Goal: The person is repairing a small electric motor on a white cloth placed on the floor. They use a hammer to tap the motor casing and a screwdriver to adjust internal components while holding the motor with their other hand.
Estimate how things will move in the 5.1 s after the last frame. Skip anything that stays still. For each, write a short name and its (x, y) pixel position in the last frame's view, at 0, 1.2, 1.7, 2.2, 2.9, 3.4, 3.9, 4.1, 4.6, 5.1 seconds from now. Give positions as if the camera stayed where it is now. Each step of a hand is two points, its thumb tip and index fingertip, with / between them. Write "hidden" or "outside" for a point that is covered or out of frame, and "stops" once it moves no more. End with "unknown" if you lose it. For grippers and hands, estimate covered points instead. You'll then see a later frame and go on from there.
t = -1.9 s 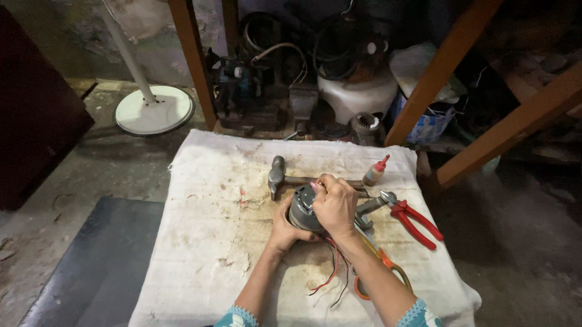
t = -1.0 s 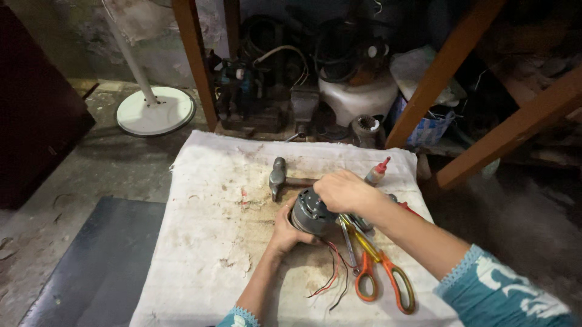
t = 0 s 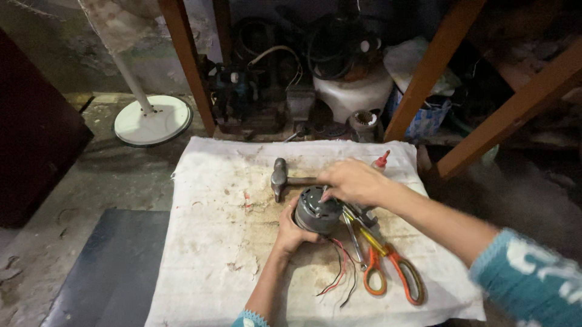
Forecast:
hooked flat metal bar: (359, 214) (347, 195) (374, 168) (347, 196) (369, 212) stops
right hand: (326, 197)/(324, 185) (355, 196)/(364, 209) (379, 178)/(376, 193) (350, 189)/(358, 187) (313, 177)/(320, 181) (314, 185)/(310, 179) (315, 184)/(312, 175) (315, 186)/(314, 185) (311, 179)/(317, 180) (319, 185)/(317, 187)

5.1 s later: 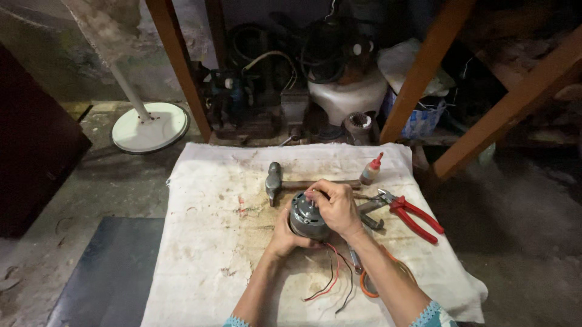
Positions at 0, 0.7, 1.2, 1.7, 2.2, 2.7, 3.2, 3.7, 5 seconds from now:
left hand: (316, 246)/(308, 198) (272, 203)/(301, 198) (277, 203)/(298, 198) (276, 203)/(296, 197) (278, 202)/(296, 198) (281, 198)/(301, 195) (281, 197)/(305, 196) (283, 197)/(303, 196) (287, 198)/(306, 197)
right hand: (310, 192)/(309, 193) (308, 200)/(309, 198) (305, 195)/(306, 194) (308, 193)/(309, 191) (304, 198)/(305, 194) (308, 188)/(305, 189) (314, 190)/(312, 191) (312, 192)/(311, 194) (350, 167)/(309, 178)

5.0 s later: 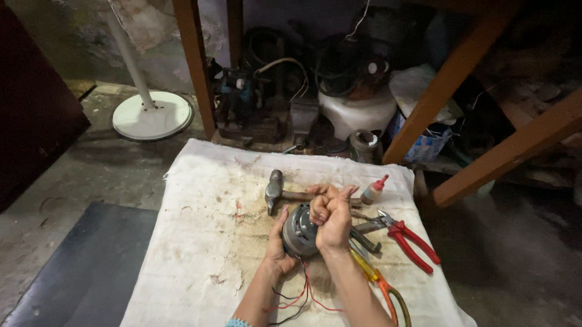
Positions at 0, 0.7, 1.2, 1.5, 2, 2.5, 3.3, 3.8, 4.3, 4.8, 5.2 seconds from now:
hooked flat metal bar: (360, 238) (360, 238) (360, 238) (360, 238) (360, 238) (360, 238) (360, 217) (341, 232) (385, 210) (361, 210) (351, 227)
right hand: (355, 187)/(312, 193) (332, 185)/(310, 191) (328, 214)/(321, 208) (327, 221)/(327, 218) (331, 226)/(329, 218) (319, 201)/(318, 207) (371, 232)/(365, 239) (344, 246)/(347, 248) (370, 238)/(363, 239) (368, 230)/(373, 233) (357, 232)/(365, 228)

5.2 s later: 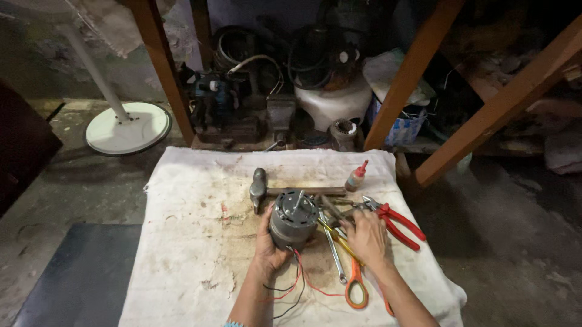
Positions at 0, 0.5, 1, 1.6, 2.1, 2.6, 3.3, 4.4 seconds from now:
hooked flat metal bar: (337, 213) (352, 235) (352, 235) (352, 235) (352, 235) (352, 235) (341, 198) (343, 189)
right hand: (344, 218)/(352, 213) (318, 203)/(306, 196) (323, 217)/(320, 208) (312, 214)/(317, 212) (312, 213)/(315, 213) (342, 210)/(351, 200) (348, 214)/(347, 211) (356, 206)/(353, 197)

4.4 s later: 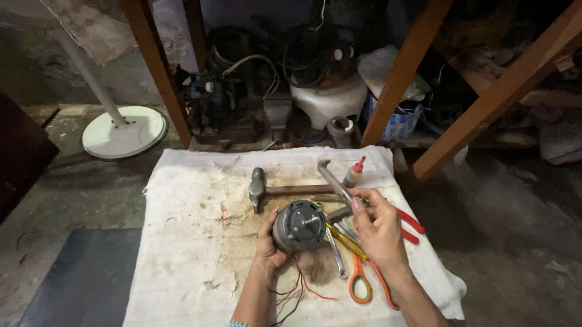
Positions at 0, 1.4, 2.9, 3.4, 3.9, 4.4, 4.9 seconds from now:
hooked flat metal bar: (338, 187) (339, 203) (355, 207) (345, 217) hidden hidden hidden
right hand: (354, 203)/(350, 195) (354, 224)/(350, 210) (359, 231)/(364, 217) (352, 227)/(355, 220) (316, 219)/(312, 211) (313, 216)/(314, 211) (310, 220)/(314, 218)

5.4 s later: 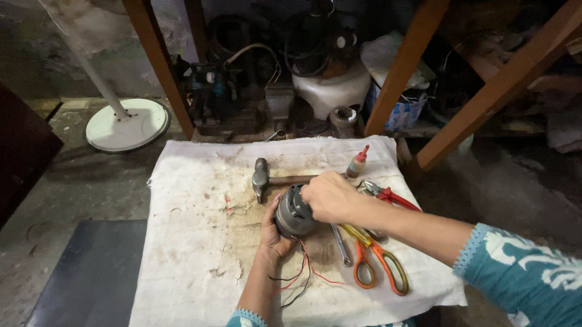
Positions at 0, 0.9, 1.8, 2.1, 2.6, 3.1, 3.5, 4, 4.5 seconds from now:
small grey electric motor with wires: (296, 213) (297, 206) (303, 203) (300, 200) (299, 201) (300, 200) (298, 210) (276, 199) (278, 202)
hooked flat metal bar: hidden (352, 197) (349, 213) (291, 225) (283, 227) (291, 219) (346, 214) (319, 212) (312, 210)
left hand: (277, 198)/(289, 190) (270, 194)/(294, 189) (273, 194)/(299, 192) (266, 195)/(298, 188) (260, 195)/(301, 189) (261, 196)/(296, 189) (265, 195)/(295, 191) (259, 199)/(289, 193) (259, 201)/(285, 193)
right hand: (313, 206)/(314, 201) (365, 207)/(366, 209) (346, 232)/(353, 220) (318, 241)/(312, 226) (310, 247)/(306, 234) (314, 238)/(316, 226) (353, 224)/(350, 222) (327, 223)/(326, 215) (314, 220)/(315, 207)

